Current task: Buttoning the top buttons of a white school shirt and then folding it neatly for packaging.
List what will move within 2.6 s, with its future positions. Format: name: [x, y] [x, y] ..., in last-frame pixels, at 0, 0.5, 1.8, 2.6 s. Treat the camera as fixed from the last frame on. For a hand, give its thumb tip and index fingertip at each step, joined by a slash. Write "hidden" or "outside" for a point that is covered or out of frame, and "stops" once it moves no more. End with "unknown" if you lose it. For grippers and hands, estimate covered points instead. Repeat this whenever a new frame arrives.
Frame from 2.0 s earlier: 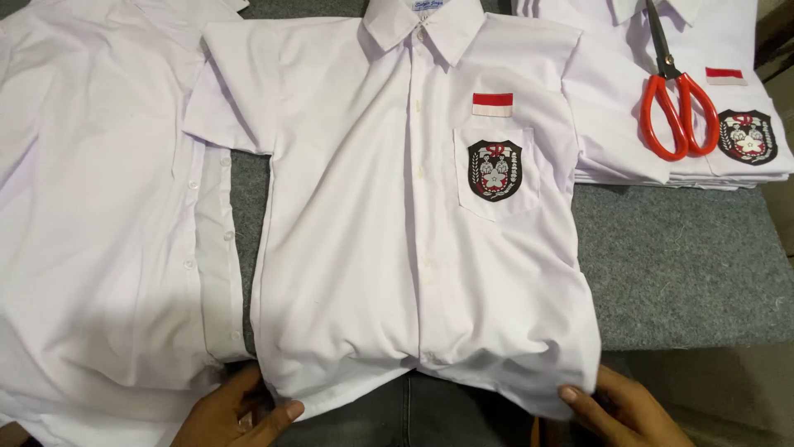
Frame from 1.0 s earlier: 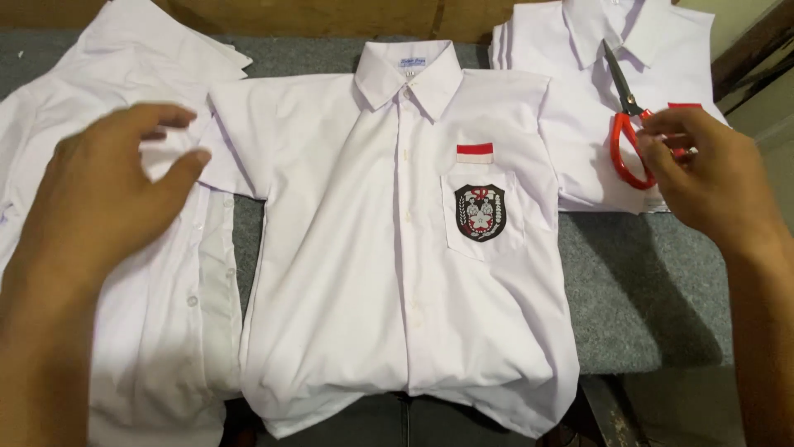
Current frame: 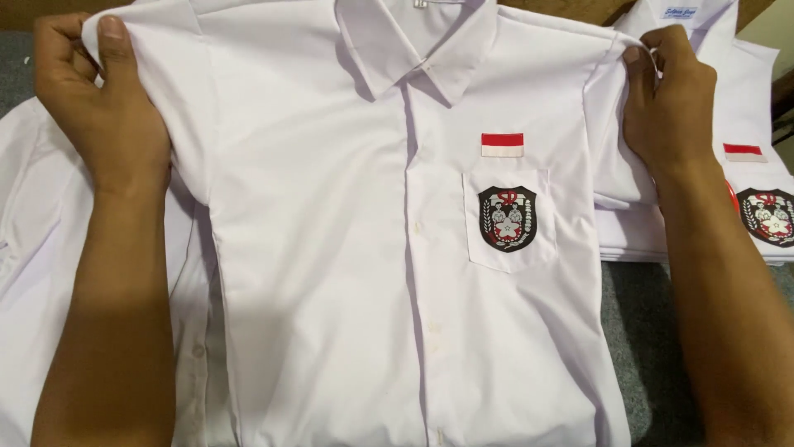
white short-sleeved school shirt with badge: [416, 236] [415, 245] [401, 252] [398, 247]
left hand: [107, 16]/[106, 45] [115, 47]/[79, 53] [591, 232]/[587, 242] unknown
right hand: [636, 49]/[642, 53] [610, 41]/[645, 22] outside unknown

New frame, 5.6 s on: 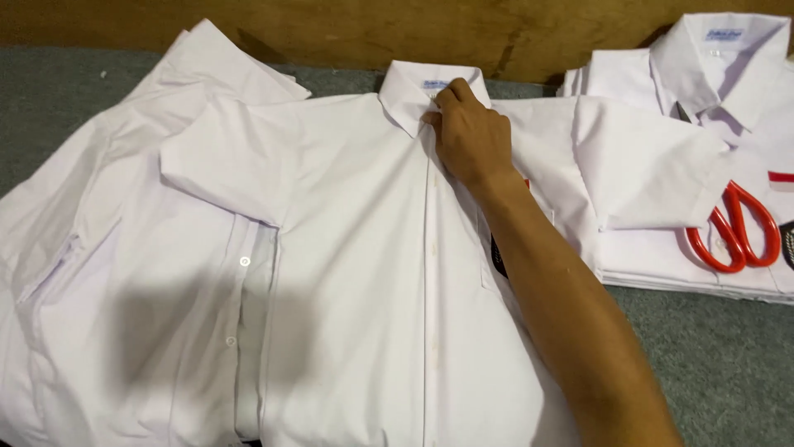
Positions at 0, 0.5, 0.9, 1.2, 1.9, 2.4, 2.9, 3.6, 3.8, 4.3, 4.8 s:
white short-sleeved school shirt with badge: [429, 267] [425, 273] [422, 268] [423, 262] [436, 261] [438, 260] [434, 262] [432, 258] [434, 257] [439, 259] [446, 259]
right hand: [435, 115]/[447, 114] [425, 120]/[439, 116] [454, 92]/[459, 84] [486, 96]/[473, 67] [473, 105]/[469, 93] [482, 108]/[481, 94] [445, 126]/[440, 124] [467, 98]/[457, 82] [468, 117]/[461, 117] [430, 189]/[450, 192] [453, 175]/[463, 195]

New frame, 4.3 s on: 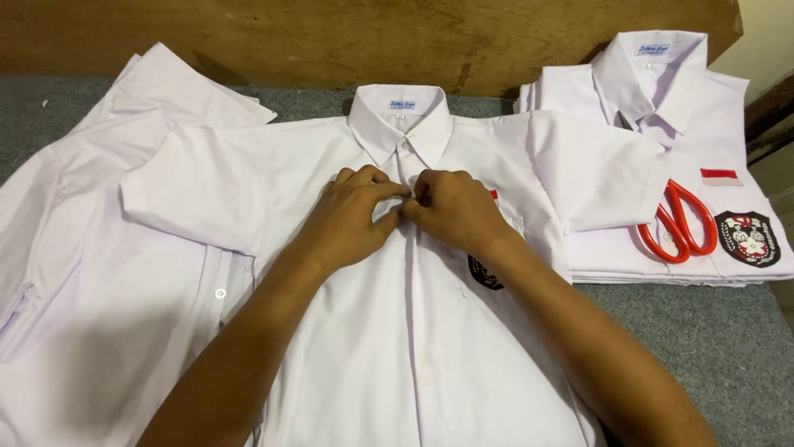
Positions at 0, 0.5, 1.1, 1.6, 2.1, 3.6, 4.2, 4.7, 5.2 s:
left hand: [393, 212]/[405, 198] [400, 209]/[409, 199] [406, 197]/[408, 200] [407, 205]/[411, 197] [403, 197]/[412, 195] stops
right hand: [405, 208]/[424, 208] [426, 192]/[437, 211] [424, 194]/[434, 198] [422, 198]/[421, 206] [425, 197]/[423, 203] [414, 210]/[414, 198] [419, 210]/[417, 196] [415, 204]/[413, 184] [416, 207]/[415, 187]

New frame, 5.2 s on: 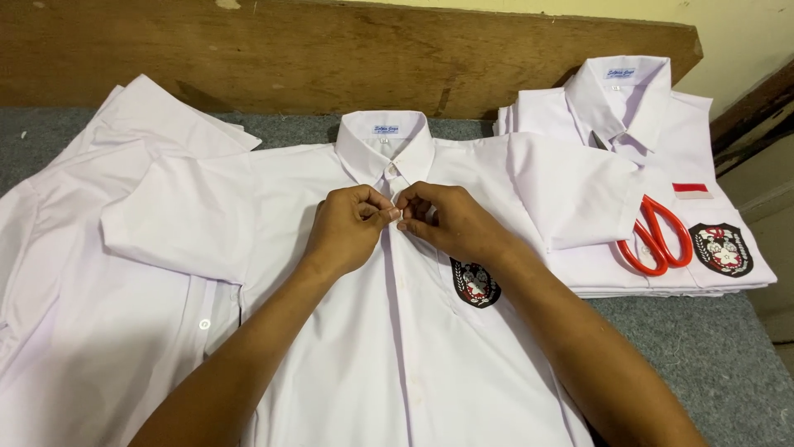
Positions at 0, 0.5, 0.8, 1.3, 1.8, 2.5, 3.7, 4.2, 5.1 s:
white short-sleeved school shirt with badge: [399, 284] [400, 286] [400, 286] [399, 285] [401, 288] [399, 281] [405, 286] [410, 292] [414, 278]
left hand: [388, 213]/[393, 214] [390, 216]/[393, 214] [389, 217]/[382, 202] [387, 224]/[379, 203] [399, 246]/[389, 222] [399, 249]/[390, 229] [410, 307]/[411, 290] [380, 302]/[398, 304] [404, 281]/[413, 283]
right hand: [402, 227]/[400, 208] [403, 230]/[401, 212] [403, 229]/[400, 214] [398, 219]/[397, 213] [410, 180]/[400, 153] [384, 160]/[387, 156] [380, 219]/[376, 187] [410, 280]/[431, 296] [418, 272]/[439, 289]

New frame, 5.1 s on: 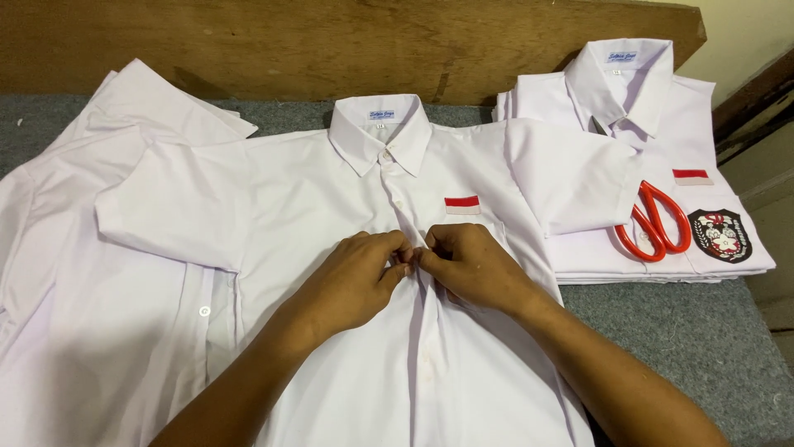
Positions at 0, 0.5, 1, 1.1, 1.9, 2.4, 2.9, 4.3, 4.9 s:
left hand: [402, 268]/[410, 271] [399, 264]/[412, 265] [398, 265]/[409, 263] [399, 265]/[407, 261] [401, 267]/[400, 260] [398, 269]/[395, 262] [399, 267]/[403, 258] [396, 269]/[394, 250] [420, 304]/[404, 270]
right hand: [415, 260]/[437, 277] [423, 271]/[435, 269] [422, 278]/[417, 273] [422, 279]/[418, 272] [419, 277]/[424, 272] [421, 269]/[415, 270] [409, 285]/[409, 267] [415, 280]/[413, 273] [414, 263]/[408, 253]

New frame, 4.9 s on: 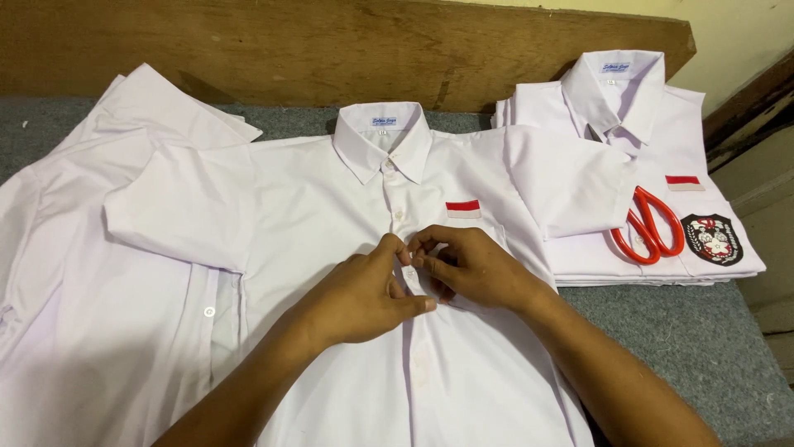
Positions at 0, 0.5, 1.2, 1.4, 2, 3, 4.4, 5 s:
left hand: [422, 303]/[405, 270] [429, 355]/[428, 344] [443, 348]/[443, 363] [455, 421]/[464, 428] unknown
right hand: [416, 263]/[409, 254] [381, 173]/[386, 149] [382, 157]/[388, 146] [385, 158]/[388, 147] [396, 235]/[412, 226] [457, 330]/[451, 333] [452, 334]/[440, 329] [448, 344]/[436, 325]

